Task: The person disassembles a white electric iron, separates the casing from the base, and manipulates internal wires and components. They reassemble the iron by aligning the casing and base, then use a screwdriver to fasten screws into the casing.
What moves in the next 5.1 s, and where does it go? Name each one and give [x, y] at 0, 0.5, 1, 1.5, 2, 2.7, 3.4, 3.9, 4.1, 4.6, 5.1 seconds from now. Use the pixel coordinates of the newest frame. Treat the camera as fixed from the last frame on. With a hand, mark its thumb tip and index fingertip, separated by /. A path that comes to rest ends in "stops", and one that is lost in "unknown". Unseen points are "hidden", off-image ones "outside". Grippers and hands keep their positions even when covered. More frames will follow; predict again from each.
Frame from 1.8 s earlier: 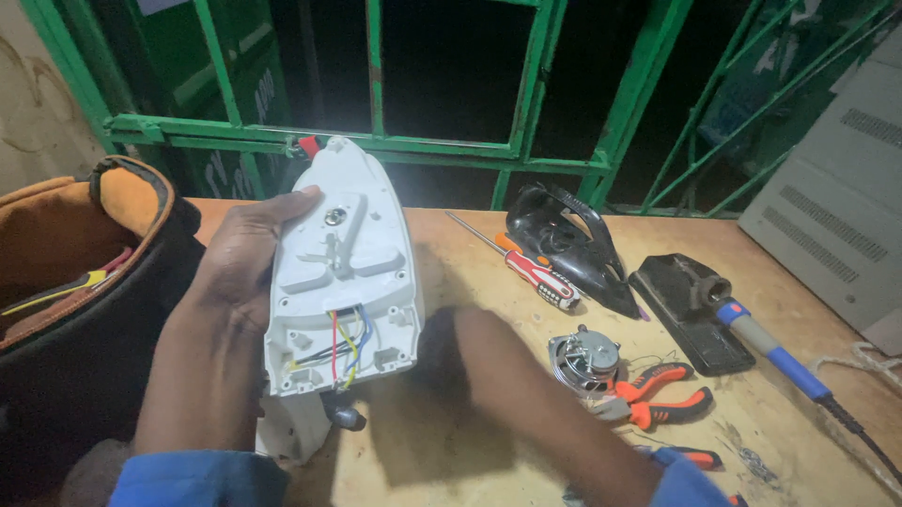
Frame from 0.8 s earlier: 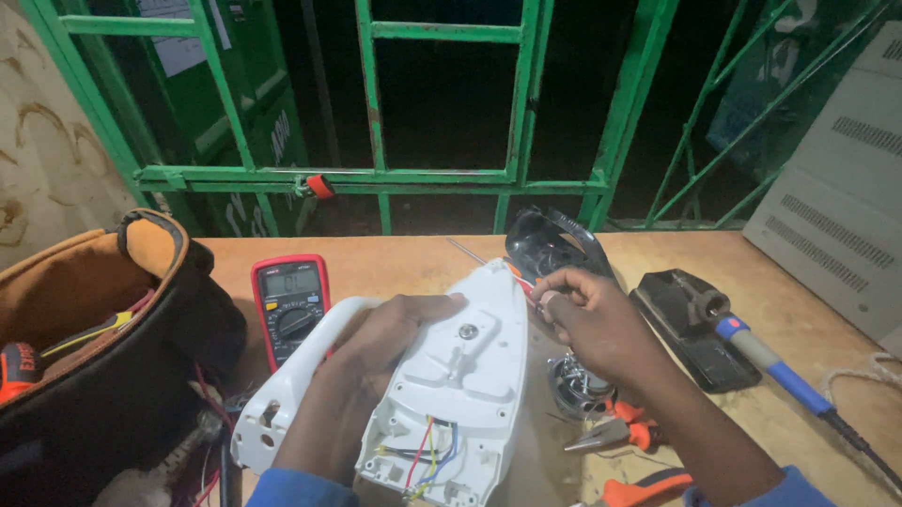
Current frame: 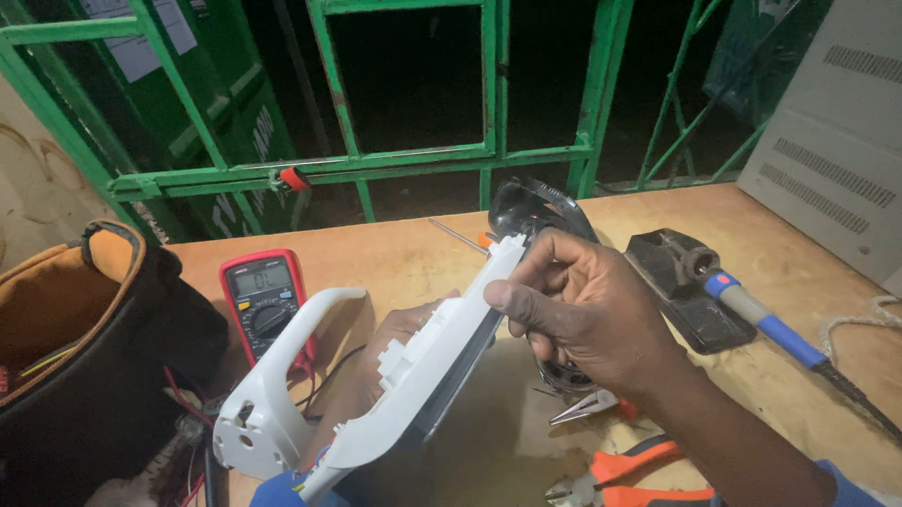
white iron casing: [423, 363] [423, 369] [424, 367] [417, 386] [427, 397] [432, 417] [415, 428] [385, 410] [380, 399] [364, 379] [364, 363]
dark iron soleplate: [454, 383] [460, 385] hidden hidden hidden [502, 428] [458, 457] [436, 445] [426, 442] [414, 436] [418, 414]
left hand: [454, 303]/[479, 318] [434, 301]/[456, 319] [428, 291]/[449, 317] [444, 312]/[437, 330] [500, 391]/[464, 339] [495, 471]/[466, 373] [474, 475]/[453, 384] [462, 431]/[452, 355] [458, 406]/[453, 355] [453, 365]/[455, 362] [451, 349]/[442, 360]
right hand: [490, 291]/[520, 296] [499, 283]/[511, 294] [450, 380]/[484, 417] [419, 447]/[412, 468] [395, 474]/[392, 482] [542, 333]/[548, 340] [545, 364]/[544, 374] [546, 387]/[519, 386] [530, 389]/[511, 387] [513, 393]/[503, 394] [504, 377]/[515, 383]

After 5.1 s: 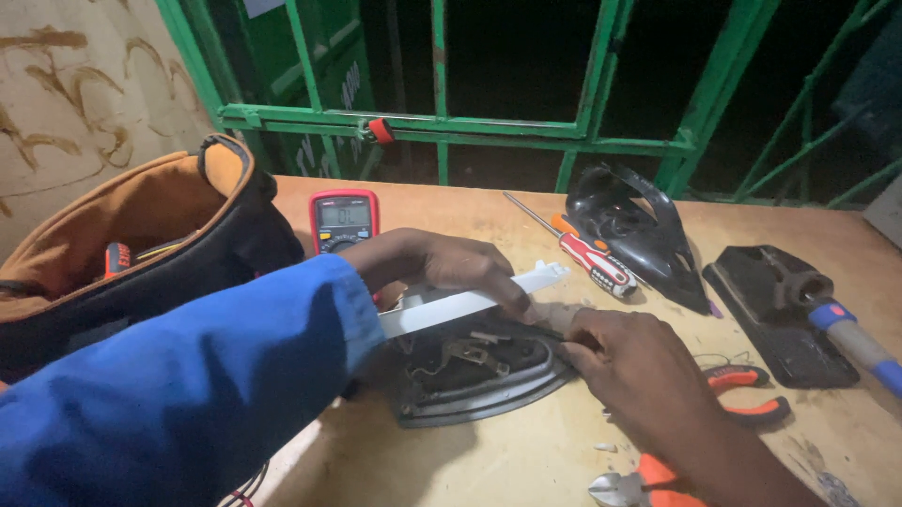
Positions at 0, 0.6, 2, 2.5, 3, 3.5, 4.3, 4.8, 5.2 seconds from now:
white iron casing: [437, 307] [440, 289] [449, 320] [471, 339] stops
dark iron soleplate: [476, 369] [487, 351] [488, 369] [481, 378] [488, 387] [481, 391] [479, 393] [472, 397] [488, 391]
white iron handle: hidden hidden hidden [357, 264] [331, 275] stops
left hand: [526, 311]/[509, 322] [506, 291]/[497, 306] [539, 340]/[506, 315] [547, 356]/[519, 317] [543, 383]/[529, 303] [543, 394]/[535, 304] [550, 392]/[533, 303] [571, 380]/[534, 302] [574, 354]/[530, 295]
right hand: [570, 352]/[580, 362] [559, 329]/[559, 345] [587, 339]/[584, 322] [610, 340]/[596, 320] [615, 330]/[590, 310] [611, 335]/[587, 316] stops

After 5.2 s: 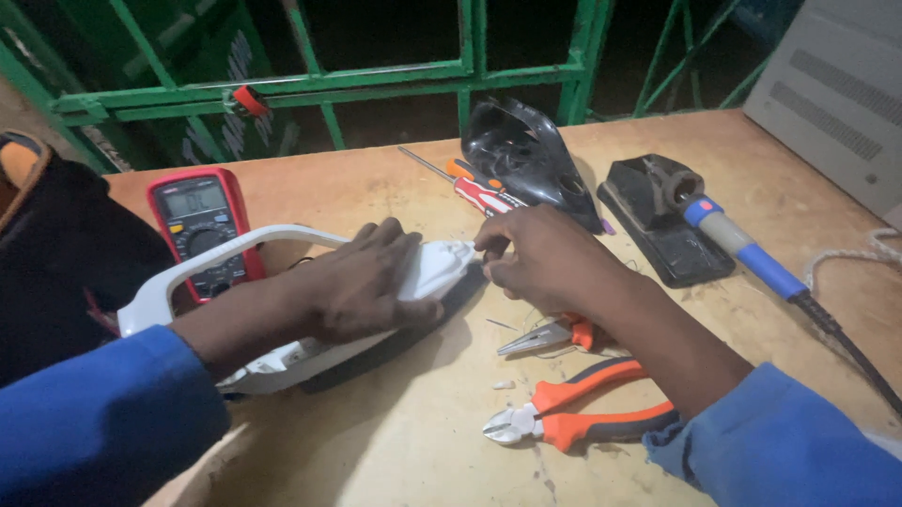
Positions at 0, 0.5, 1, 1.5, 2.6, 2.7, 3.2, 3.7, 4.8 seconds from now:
left hand: [452, 301]/[416, 250] [448, 312]/[421, 252] [446, 317]/[421, 255] [451, 323]/[424, 256] [455, 324]/[417, 258] [452, 327]/[416, 249] [445, 325]/[416, 251] [448, 322]/[410, 257] [454, 309]/[410, 252]
right hand: [493, 271]/[478, 263] [499, 272]/[480, 263] [497, 267]/[478, 264] [491, 256]/[474, 260] [465, 277]/[458, 265] [465, 277]/[460, 265] [485, 260]/[471, 262] [479, 256]/[470, 272] [497, 265]/[476, 258]

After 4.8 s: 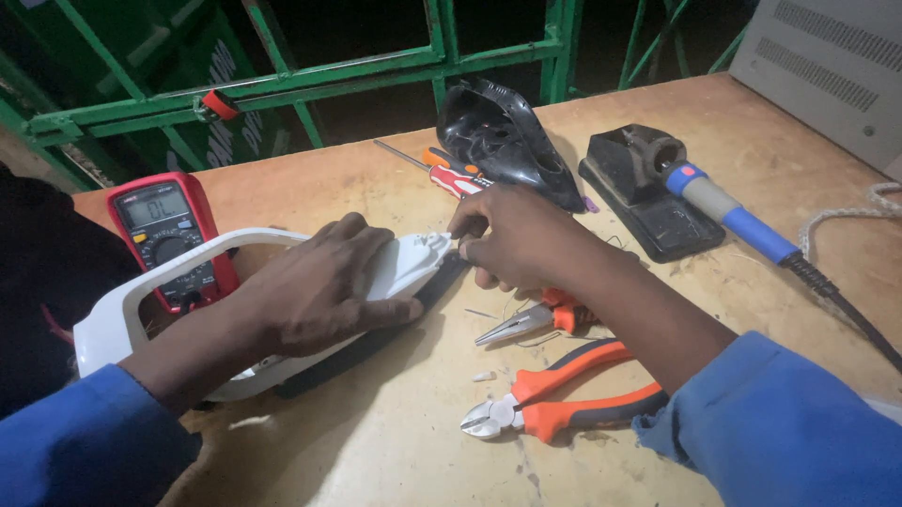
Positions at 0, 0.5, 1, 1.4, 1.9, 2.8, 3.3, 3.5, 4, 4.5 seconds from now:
white iron casing: [327, 310] [323, 320] [316, 315] [319, 316] [313, 318] [308, 323] [308, 322] [310, 322] [325, 320] [321, 322]
left hand: [429, 303]/[386, 248] [427, 323]/[398, 257] [430, 315]/[399, 269] [429, 316]/[395, 269] [423, 318]/[392, 278] [415, 313]/[387, 284] [407, 313]/[382, 290] [407, 313]/[381, 289] [423, 314]/[388, 281] [418, 314]/[389, 284]
right hand: [474, 254]/[453, 248] [464, 245]/[451, 259] [463, 250]/[455, 269] [457, 245]/[448, 254] [557, 116]/[547, 131] [533, 247]/[544, 238] [519, 233]/[537, 245] [488, 216]/[507, 226] [446, 228]/[441, 229] [429, 242]/[429, 248]

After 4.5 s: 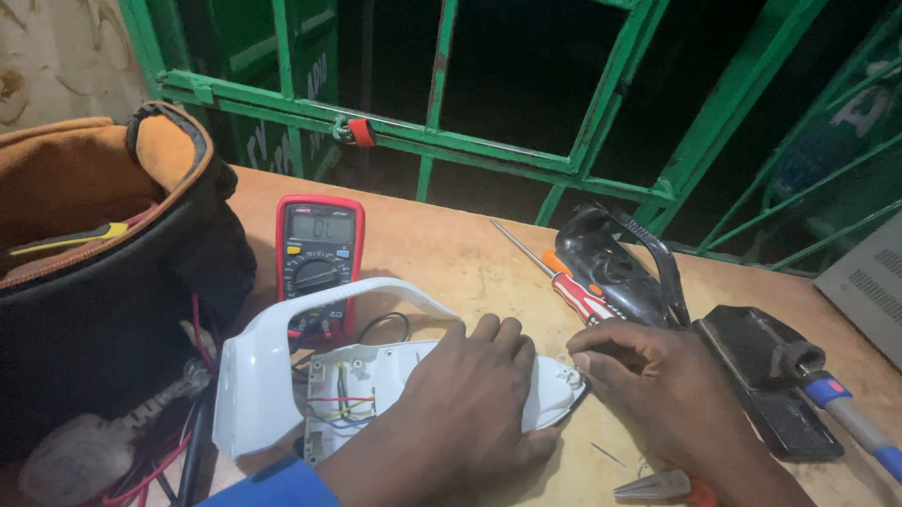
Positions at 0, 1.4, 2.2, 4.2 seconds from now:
red and white screwdriver: [571, 292] [571, 292] [571, 292] [768, 205]
left hand: [561, 433]/[515, 381] [563, 435]/[515, 383] [560, 436]/[515, 393] [559, 435]/[569, 368]
right hand: [581, 359]/[570, 361] [580, 374]/[584, 390] [581, 376]/[575, 378] [813, 160]/[846, 71]

